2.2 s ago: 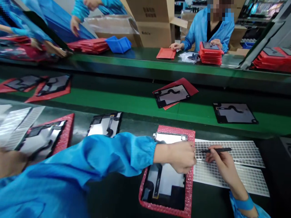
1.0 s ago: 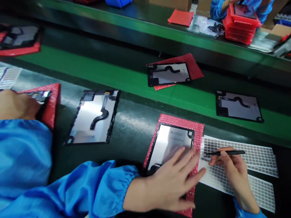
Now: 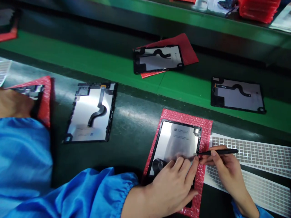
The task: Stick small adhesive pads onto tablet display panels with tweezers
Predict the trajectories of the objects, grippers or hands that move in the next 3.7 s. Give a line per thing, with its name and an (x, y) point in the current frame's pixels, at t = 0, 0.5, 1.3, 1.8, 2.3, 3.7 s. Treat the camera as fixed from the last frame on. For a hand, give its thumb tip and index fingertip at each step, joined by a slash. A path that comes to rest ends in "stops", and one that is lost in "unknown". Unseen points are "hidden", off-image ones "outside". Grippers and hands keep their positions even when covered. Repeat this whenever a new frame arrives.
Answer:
black tweezers: (219, 152) (239, 157) (230, 185) (230, 182) (218, 169) (201, 148)
left hand: (198, 191)/(197, 158) (196, 188)/(196, 155) outside/(204, 181) outside/(205, 182) (174, 199)/(183, 182) (165, 167)/(160, 160)
right hand: (211, 149)/(209, 150) (229, 154)/(225, 153) (217, 184)/(217, 177) (218, 180)/(216, 176) (207, 163)/(204, 161) (192, 145)/(192, 145)

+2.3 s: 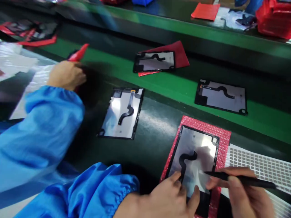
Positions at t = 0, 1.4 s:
black tweezers: (241, 180) (221, 157)
left hand: (191, 205)/(199, 189) (182, 171)/(177, 164)
right hand: (229, 173)/(224, 170) (212, 153)/(210, 153)

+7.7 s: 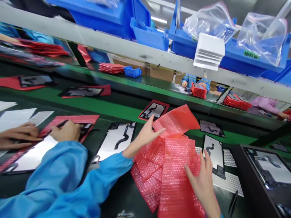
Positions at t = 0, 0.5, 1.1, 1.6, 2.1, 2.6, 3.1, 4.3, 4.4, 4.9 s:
black tweezers: (233, 203) (233, 203) (233, 203) (233, 203) (233, 203) (233, 203) (239, 193) (203, 146) (202, 145) (206, 142)
stack of red bubble-wrap bags: (168, 170) (172, 164) (171, 168) (167, 161) (173, 160) (163, 156) stops
tablet display panel with flex cable: (212, 128) (212, 128) (212, 128) (212, 128) (199, 122) (200, 115) (171, 160) (163, 163) stops
left hand: (162, 128)/(154, 116) (167, 128)/(165, 124) (173, 166)/(168, 156) (169, 139)/(161, 127) (191, 123)/(188, 121) (182, 104)/(180, 103) (172, 139)/(171, 137) (193, 175)/(191, 158) (194, 175)/(191, 158) (196, 168)/(192, 152)
right hand: (186, 165)/(200, 151) (174, 170)/(181, 157) (203, 177)/(206, 167) unknown

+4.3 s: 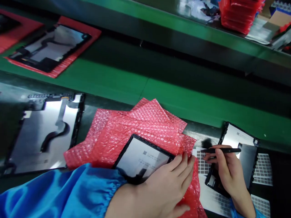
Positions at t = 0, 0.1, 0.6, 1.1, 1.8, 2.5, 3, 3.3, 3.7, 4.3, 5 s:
black tweezers: (221, 150) (221, 150) (237, 155) (203, 187) (193, 190) (222, 190) (236, 184) (222, 186) (220, 185) stops
left hand: (192, 205)/(193, 166) (192, 205)/(193, 166) outside/(197, 170) (162, 214)/(165, 190) (162, 216)/(166, 192) (159, 216)/(166, 187) outside/(200, 188) outside/(194, 183) (187, 217)/(193, 182) (186, 207)/(193, 184) (187, 207)/(194, 184)
right hand: (216, 150)/(212, 148) (217, 150)/(212, 148) (235, 153)/(228, 152) (200, 181)/(199, 179) (191, 185)/(186, 185) (218, 184)/(213, 180) (233, 181)/(228, 177) (215, 183)/(212, 178) (212, 183)/(209, 177) (215, 182)/(211, 176) (216, 183)/(210, 176)

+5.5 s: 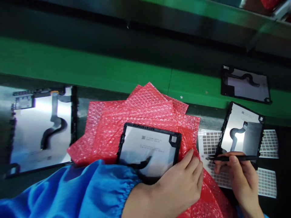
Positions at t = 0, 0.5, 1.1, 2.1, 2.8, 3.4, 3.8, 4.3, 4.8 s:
black tweezers: (234, 158) (172, 172) (161, 146) (161, 146) (163, 147) (160, 147) (164, 147) (162, 147) (156, 147)
left hand: (202, 187)/(202, 166) (151, 196)/(162, 178) (157, 188)/(168, 174) (148, 201)/(165, 177) (156, 184)/(170, 177) (156, 184)/(168, 173) (155, 189)/(172, 177) (160, 192)/(175, 177) (150, 187)/(164, 187)
right hand: (230, 157)/(225, 156) (166, 168)/(171, 164) (149, 145)/(157, 146) (150, 146)/(156, 146) (152, 146)/(159, 146) (149, 148)/(154, 146) (152, 148)/(159, 145) (150, 148)/(157, 145) (145, 147)/(152, 146)

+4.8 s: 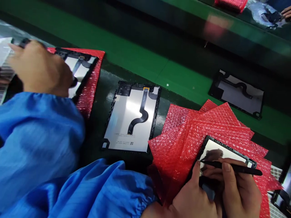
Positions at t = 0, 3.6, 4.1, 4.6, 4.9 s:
black tweezers: (233, 167) outside (287, 167) (290, 167) outside
right hand: (223, 164)/(219, 162) outside/(281, 164) (289, 165)/(271, 160) (288, 165)/(271, 161) outside/(278, 163)

